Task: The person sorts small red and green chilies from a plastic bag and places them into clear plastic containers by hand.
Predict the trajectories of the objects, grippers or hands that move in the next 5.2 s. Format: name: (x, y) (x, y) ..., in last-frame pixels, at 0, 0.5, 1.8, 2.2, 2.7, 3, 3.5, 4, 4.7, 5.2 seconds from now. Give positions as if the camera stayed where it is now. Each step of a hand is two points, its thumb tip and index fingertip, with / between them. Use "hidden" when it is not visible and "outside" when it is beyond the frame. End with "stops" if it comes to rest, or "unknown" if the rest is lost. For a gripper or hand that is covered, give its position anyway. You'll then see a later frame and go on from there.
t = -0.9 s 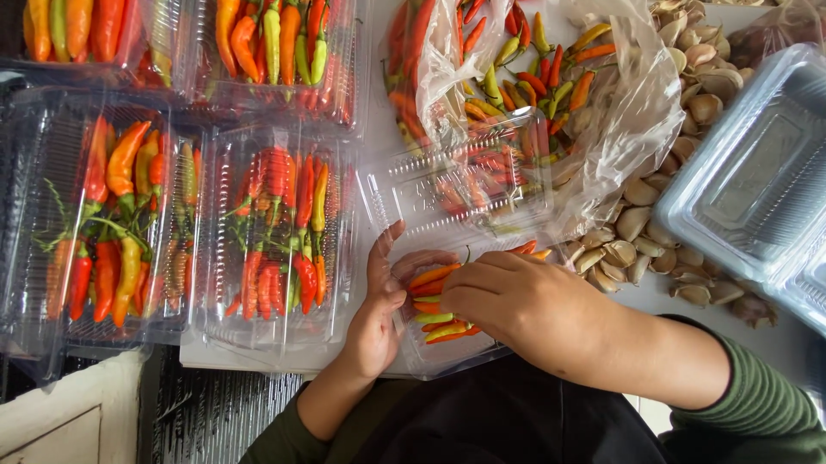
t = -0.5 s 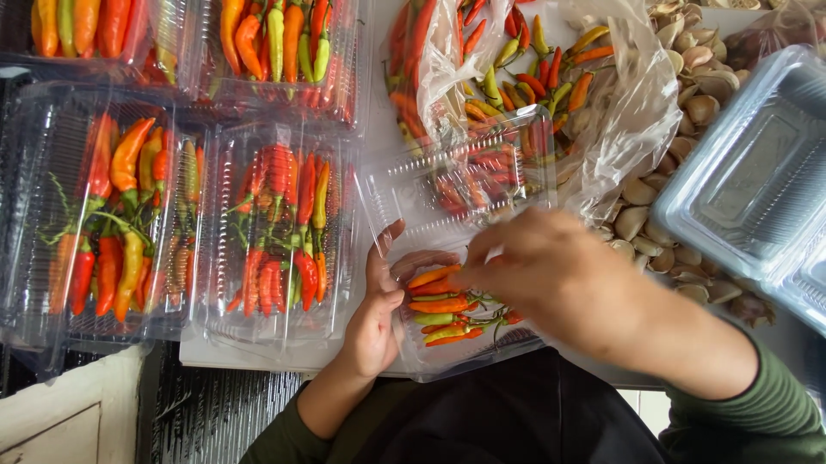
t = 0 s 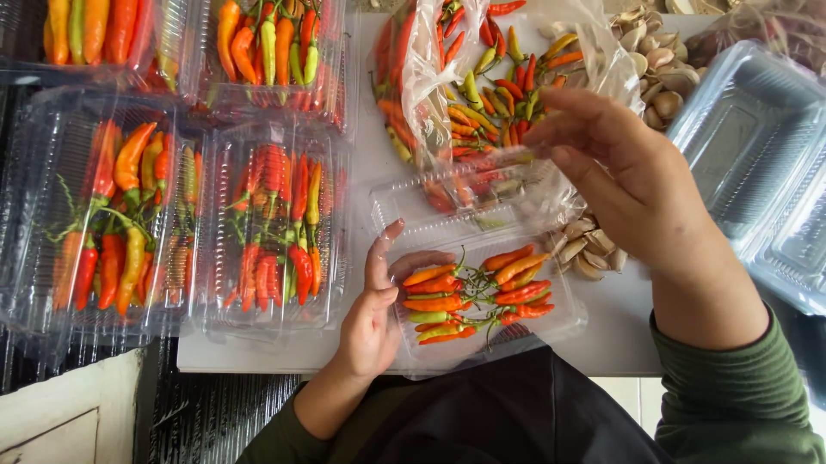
clear plastic clamshell container: (472, 284) (465, 282) (462, 276) (461, 276) (453, 276) (454, 279) (483, 299) (480, 287) (388, 301) (246, 255)
small orange chili: hidden hidden hidden (511, 130) (509, 303) (508, 310) (540, 343) hidden hidden hidden
left hand: (392, 290)/(403, 225) (388, 295)/(405, 237) (385, 299)/(422, 253) (384, 296)/(420, 250) (381, 295)/(416, 248) (381, 296)/(416, 249) (394, 306)/(432, 259) (391, 285)/(425, 236) outside/(251, 327) (243, 378)/(176, 348)
right hand: (557, 153)/(542, 101) (548, 144)/(541, 146) (506, 144)/(509, 131) (522, 148)/(522, 129) (524, 301)/(518, 298) (521, 300)/(514, 294) (557, 190)/(575, 103) (535, 360)/(508, 284) (466, 269)/(458, 240) (289, 249)/(265, 226)

